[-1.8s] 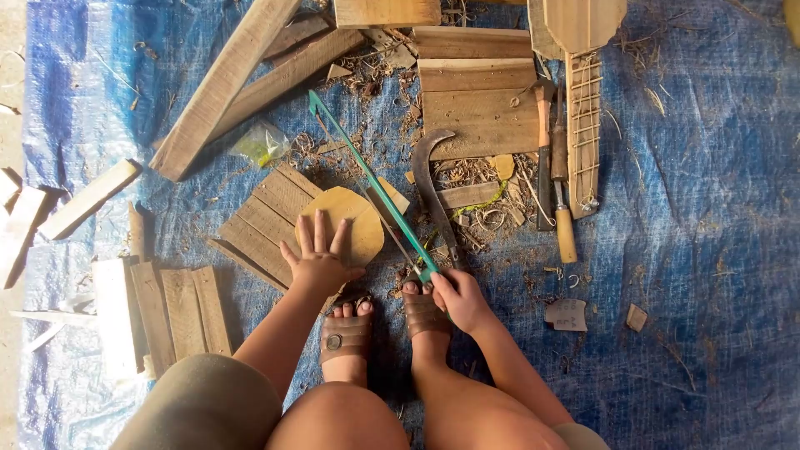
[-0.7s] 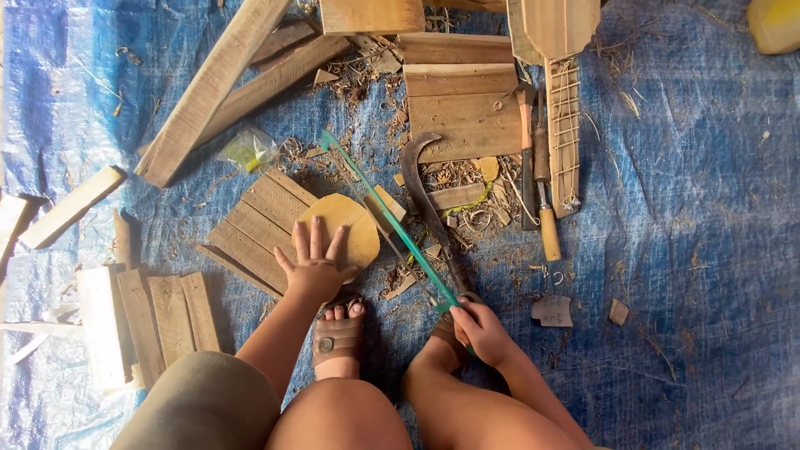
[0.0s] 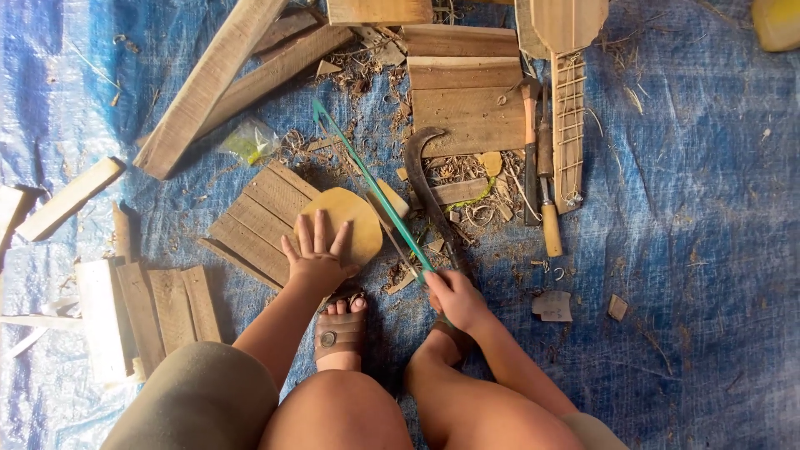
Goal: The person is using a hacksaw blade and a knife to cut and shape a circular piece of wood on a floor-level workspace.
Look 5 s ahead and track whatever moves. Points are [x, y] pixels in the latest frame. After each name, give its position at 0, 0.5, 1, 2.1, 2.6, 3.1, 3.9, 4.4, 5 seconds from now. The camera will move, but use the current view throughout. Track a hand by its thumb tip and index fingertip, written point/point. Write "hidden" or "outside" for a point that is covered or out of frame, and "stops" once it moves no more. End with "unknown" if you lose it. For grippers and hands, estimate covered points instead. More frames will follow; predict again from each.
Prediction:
green-framed hacksaw: [380, 200] [420, 244] [381, 202] [409, 236] [378, 197] [388, 221] [379, 217] [418, 257] [366, 197]
round wooden piece with tab: [342, 226] [345, 224] [344, 223] [343, 226] [341, 226] [336, 224] [329, 221] [329, 219] [323, 219]
left hand: [361, 266]/[345, 222] [362, 262]/[348, 219] [361, 260]/[343, 219] [364, 242]/[340, 202] [366, 247]/[343, 206] [369, 243]/[332, 199] [365, 243]/[324, 197] [362, 239]/[324, 197] [353, 237]/[316, 198]
right hand: [430, 272]/[436, 305] [489, 323]/[500, 360] [439, 285]/[450, 317] [476, 319]/[478, 340] [432, 276]/[445, 308] [454, 297]/[464, 331] [447, 281]/[462, 315] [493, 333]/[505, 357] [443, 266]/[451, 284]

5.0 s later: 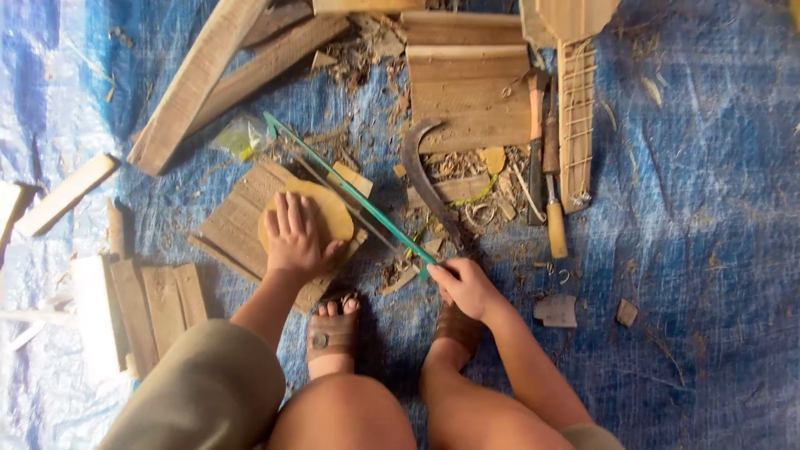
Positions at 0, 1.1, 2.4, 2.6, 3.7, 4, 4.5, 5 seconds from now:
green-framed hacksaw: [354, 198] [357, 215] [386, 217] [355, 173] [354, 186] [398, 230] [359, 200] [377, 206]
round wooden piece with tab: [311, 219] [308, 214] [336, 224] [333, 224] stops
left hand: [342, 237]/[305, 197] [343, 244]/[304, 193] [367, 258]/[342, 205] stops
right hand: [431, 269]/[440, 288] [418, 291]/[430, 322] [450, 294]/[454, 322] [414, 256]/[424, 292] [424, 259]/[440, 296] [472, 310]/[486, 344] [427, 277]/[443, 307] [435, 284]/[454, 317]

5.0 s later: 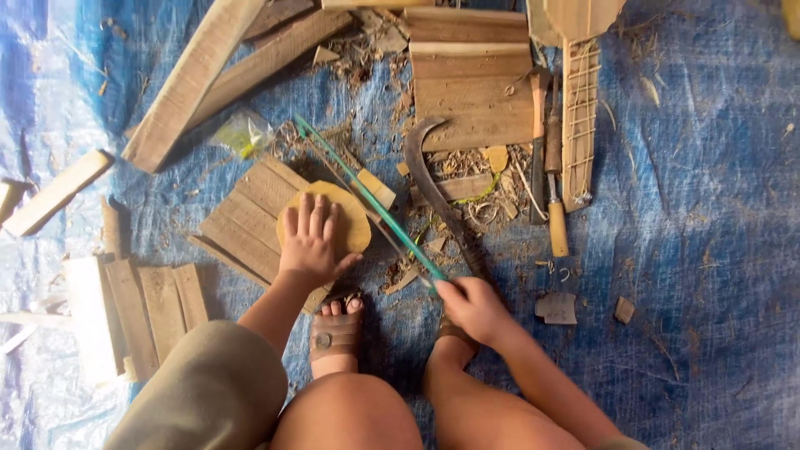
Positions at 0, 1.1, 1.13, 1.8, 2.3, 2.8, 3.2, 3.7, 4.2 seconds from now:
green-framed hacksaw: [375, 207] [384, 225] [389, 229] [382, 212] [360, 238] [374, 219] [385, 214] [379, 197] [370, 207]
left hand: [363, 260]/[333, 206] [364, 259]/[332, 205] [363, 258]/[331, 205] [361, 265]/[329, 209] [361, 259]/[323, 210] [358, 253]/[326, 208] [354, 251]/[327, 207] [351, 247]/[329, 207] [349, 246]/[329, 208]
right hand: [434, 285]/[453, 319] [449, 308]/[461, 338] [458, 314]/[471, 346] [455, 284]/[471, 322] [430, 316]/[440, 327] [446, 303]/[456, 327] [462, 298]/[473, 326] [453, 295]/[464, 320] [442, 289]/[452, 319]

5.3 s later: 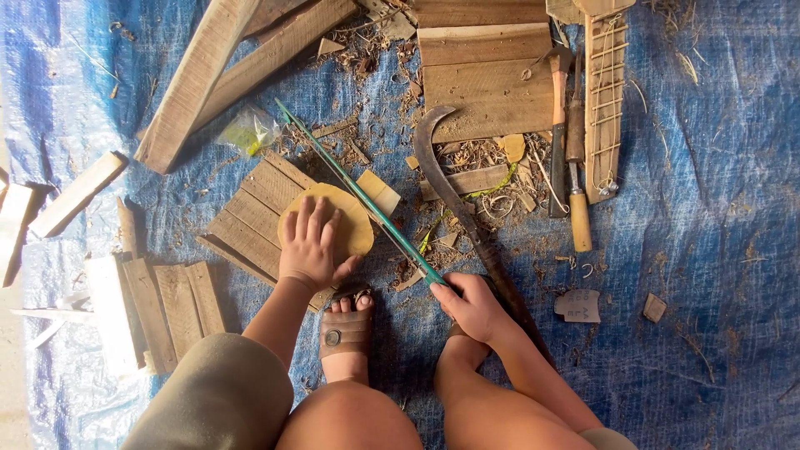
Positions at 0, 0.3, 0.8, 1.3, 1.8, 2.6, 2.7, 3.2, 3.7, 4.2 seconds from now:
green-framed hacksaw: [365, 201] [372, 202] [374, 207] [405, 236] [352, 182] [353, 196] [360, 199] [407, 242] [417, 235] [353, 182]
left hand: [360, 258]/[336, 210] [364, 272]/[339, 211] [366, 272]/[341, 211] [366, 256]/[336, 205] [362, 260]/[332, 207] [358, 258]/[325, 206] [360, 260]/[326, 204] [358, 245]/[319, 201] [364, 254]/[335, 205] [364, 260]/[335, 207]
right hand: [434, 284]/[448, 312] [442, 289]/[452, 320] [455, 314]/[439, 329] [477, 330]/[476, 346] [425, 269]/[428, 287] [427, 275]/[443, 307] [429, 281]/[443, 310] [493, 327]/[497, 345] [500, 316]/[513, 344] [425, 263]/[439, 293]

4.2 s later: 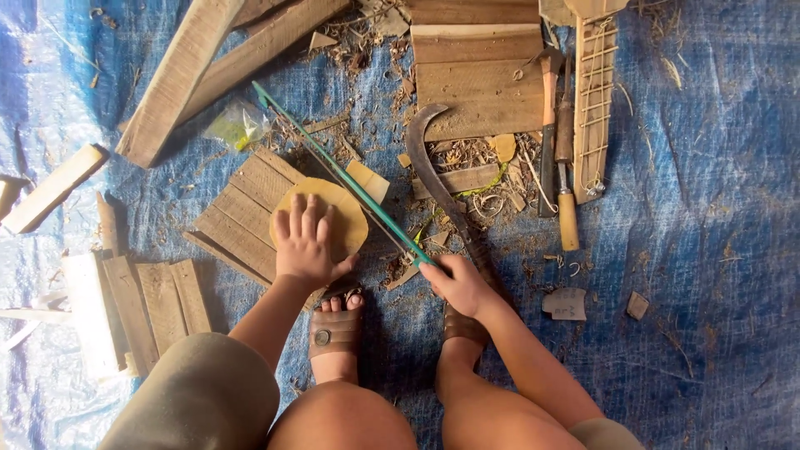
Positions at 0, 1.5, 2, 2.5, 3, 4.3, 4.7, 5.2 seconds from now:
green-framed hacksaw: [348, 181] [403, 239] [366, 203] [371, 208] [389, 237] [349, 182] [397, 235] [358, 194]
right hand: [420, 264]/[435, 294] [476, 324]/[485, 349] [434, 293]/[438, 324] [441, 287]/[457, 326] [455, 330]/[442, 329] [410, 267]/[424, 300] [462, 327]/[466, 346] [419, 275]/[432, 307]

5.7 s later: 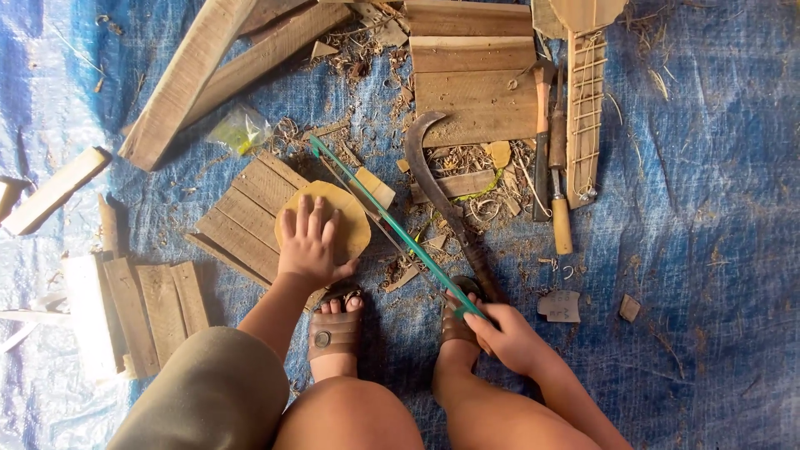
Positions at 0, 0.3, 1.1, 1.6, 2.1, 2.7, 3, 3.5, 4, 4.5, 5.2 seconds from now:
green-framed hacksaw: [398, 233] [352, 184] [393, 229] [394, 232] [433, 187] [452, 185] [493, 171] [510, 161] [500, 160] [489, 168] [489, 168]
round wooden piece with tab: [326, 220] [326, 220] [330, 217] [330, 215] [332, 215] [336, 193] [333, 190] [335, 192] [331, 194] [349, 208] [319, 199]
curved billhook knife: [450, 212] [450, 212] [450, 212] [450, 212] [450, 212] [450, 212] [450, 212] [450, 212] [450, 212] [450, 218] [439, 198]
left hand: [356, 263]/[335, 211] [357, 264]/[335, 212] [359, 256]/[333, 207] [361, 254]/[333, 207] [350, 274]/[340, 204] [324, 206]/[321, 200] [311, 200]/[308, 192] [319, 204]/[309, 197] [314, 209]/[306, 200] [329, 223]/[326, 210] [313, 215]/[295, 214]
right hand: [469, 313]/[481, 351] [413, 269]/[423, 298] [474, 319]/[471, 340] [469, 326]/[464, 339] [494, 310]/[482, 316] [512, 299]/[508, 332] [535, 280]/[525, 312] [521, 245]/[537, 264] [499, 253]/[516, 245] [472, 259]/[486, 256] [453, 270]/[452, 253]

